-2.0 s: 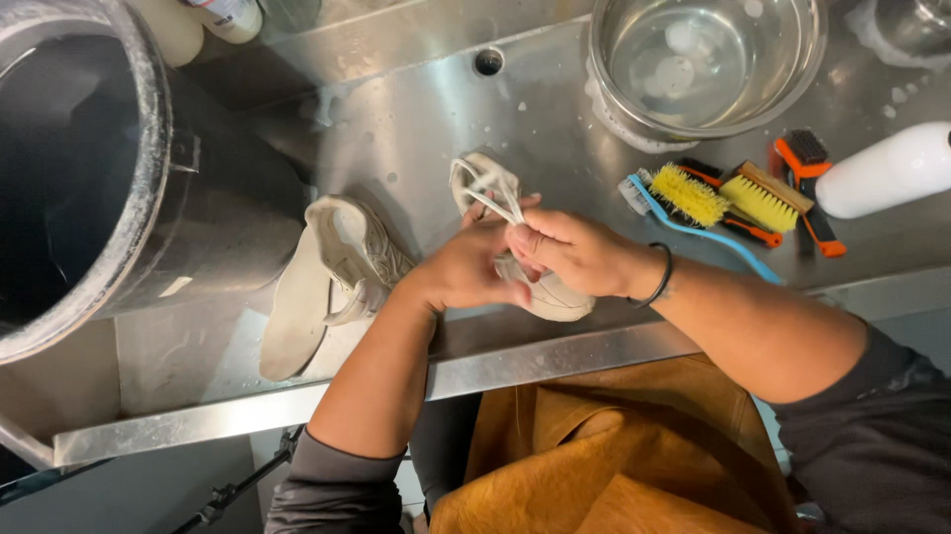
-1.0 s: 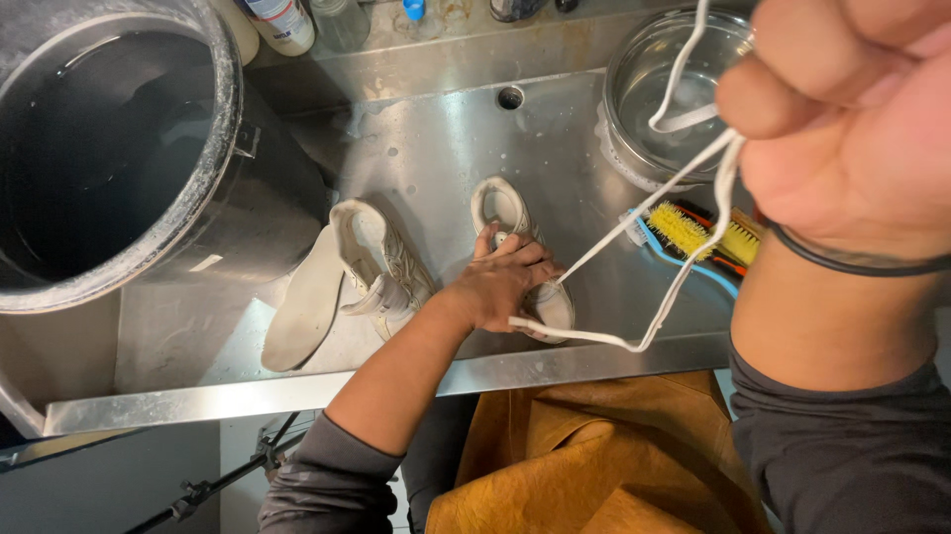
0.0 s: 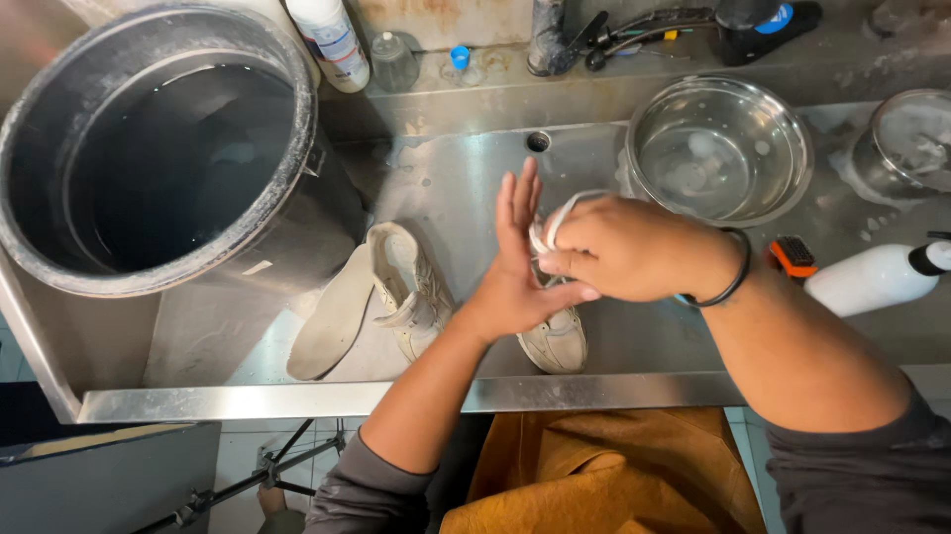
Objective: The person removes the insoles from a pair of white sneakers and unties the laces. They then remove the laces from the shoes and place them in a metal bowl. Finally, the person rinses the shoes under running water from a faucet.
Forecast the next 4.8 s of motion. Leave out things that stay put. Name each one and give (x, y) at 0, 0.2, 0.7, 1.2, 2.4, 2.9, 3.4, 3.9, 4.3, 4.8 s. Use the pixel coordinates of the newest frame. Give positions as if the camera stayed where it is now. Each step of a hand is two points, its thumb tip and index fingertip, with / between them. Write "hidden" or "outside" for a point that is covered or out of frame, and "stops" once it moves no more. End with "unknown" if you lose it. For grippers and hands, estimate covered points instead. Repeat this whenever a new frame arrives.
white shoelace: (550, 227) (559, 249) (566, 252) (519, 200) (519, 268) hidden hidden hidden hidden (919, 151)
white sneaker: (551, 314) (551, 314) (551, 314) (551, 314) (551, 314) (551, 314) (551, 314) (548, 297) (531, 277) (546, 301)
left hand: (592, 293)/(509, 172) (598, 276)/(585, 230) (542, 240)/(548, 216) (459, 132)/(484, 135) (487, 181)/(539, 171) (499, 193)/(540, 183) (561, 187)/(600, 198) (563, 291)/(540, 265) (544, 297)/(523, 259) (566, 291)/(530, 274)
right hand: (546, 257)/(589, 264) (566, 261)/(596, 258) (595, 174)/(568, 136) (584, 230)/(566, 238) (533, 219)/(519, 208) (547, 241)/(542, 228) (613, 240)/(609, 226) outside outside outside

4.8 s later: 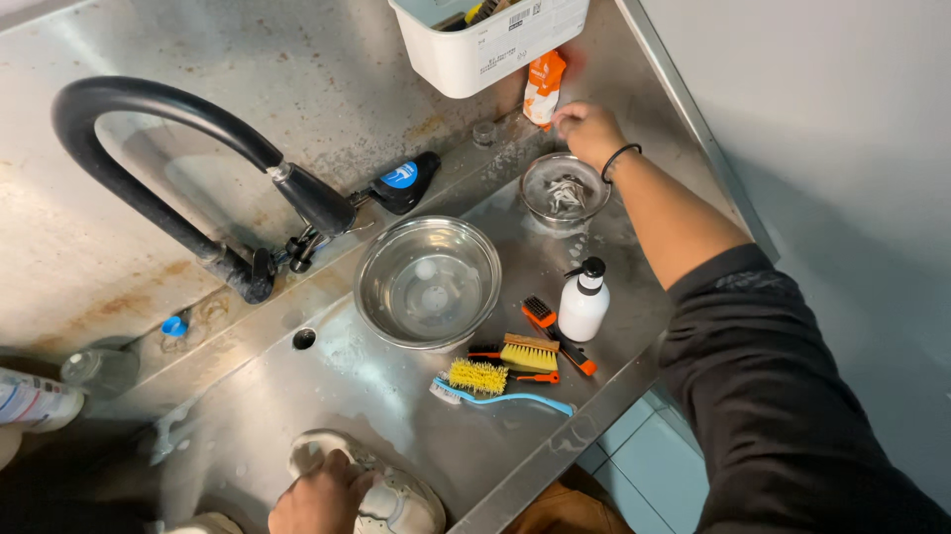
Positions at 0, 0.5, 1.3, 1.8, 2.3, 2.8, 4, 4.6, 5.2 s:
white sneaker: (374, 487) (338, 496) (366, 483) (370, 479) (373, 476) (369, 478) (346, 501) (342, 494) (321, 412)
beige insole: hidden hidden hidden hidden hidden hidden hidden (233, 494) outside
left hand: (381, 470)/(343, 474) (342, 504)/(346, 505) (366, 532)/(339, 517) (363, 519)/(344, 512) (367, 502)/(358, 501) (336, 501)/(340, 491) (335, 512)/(325, 491) (315, 472)/(305, 503) outside
right hand: (559, 119)/(552, 121) (314, 414)/(300, 422) (350, 466)/(341, 473) (364, 456)/(365, 460) (360, 451)/(363, 454) (364, 450)/(365, 456) (327, 493)/(346, 487) (328, 469)/(328, 429) (348, 380)/(333, 381)

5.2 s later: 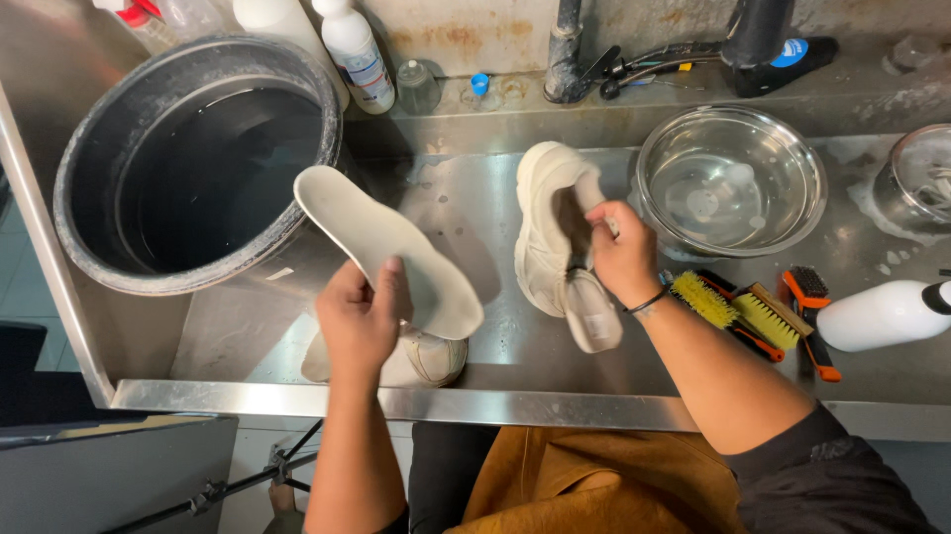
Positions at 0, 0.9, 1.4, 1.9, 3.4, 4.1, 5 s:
white sneaker: (560, 237) (617, 173) (602, 214) (592, 215) (571, 262) (562, 271) (562, 271)
white sneaker: (426, 356) (426, 356) (447, 280) (462, 276) (515, 278) (489, 250) (481, 303)
beige insole: (389, 252) (347, 289) (361, 309) stops
black shoe tree with blue label: (728, 61) (728, 61) (728, 61) (728, 61) (728, 61) (727, 70) (651, 177)
left hand: (394, 267)/(383, 295) (394, 278)/(372, 275) (443, 243)/(452, 220) (503, 274)/(501, 276) (496, 292)/(488, 270) (512, 289)/(484, 258) (497, 290)/(480, 262)
right hand: (601, 227)/(592, 219) (577, 165)/(536, 169) (632, 190)/(628, 198) (635, 212)/(611, 205) (555, 255)/(558, 246) (671, 53)/(690, 71) (661, 209)/(652, 211)

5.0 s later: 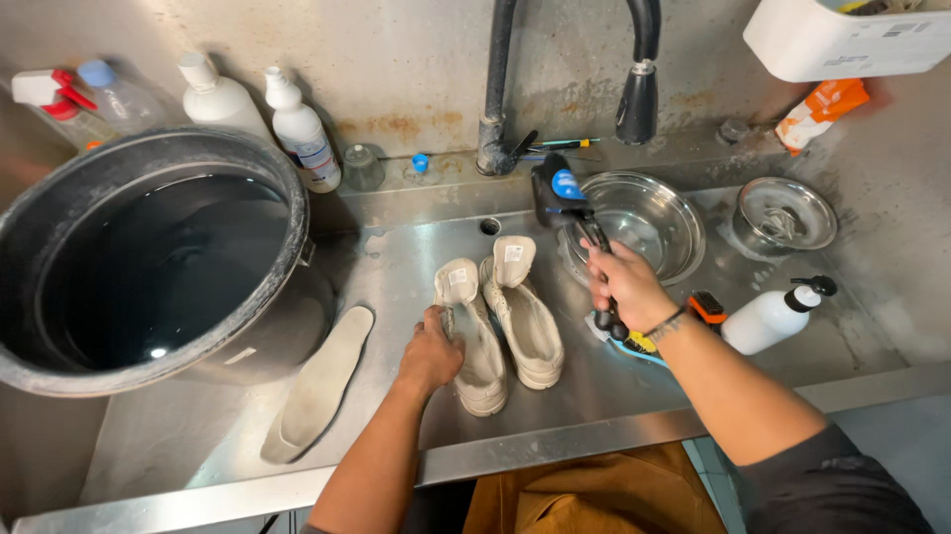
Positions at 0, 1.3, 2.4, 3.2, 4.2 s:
white sneaker: (471, 338) (468, 337) (468, 334) (471, 327) (444, 306)
black shoe tree with blue label: (581, 223) (603, 284) (487, 332) (482, 342) (479, 315)
black shoe tree with blue label: (574, 234) (585, 305) (569, 294) stops
left hand: (459, 338)/(438, 314) (466, 337)/(438, 340) (450, 345)/(440, 322) (466, 300)/(415, 274) (411, 283)/(432, 295)
right hand: (594, 247)/(587, 250) (625, 303)/(620, 282) (519, 358)/(512, 355) (497, 370)/(482, 360) (503, 332)/(499, 327)

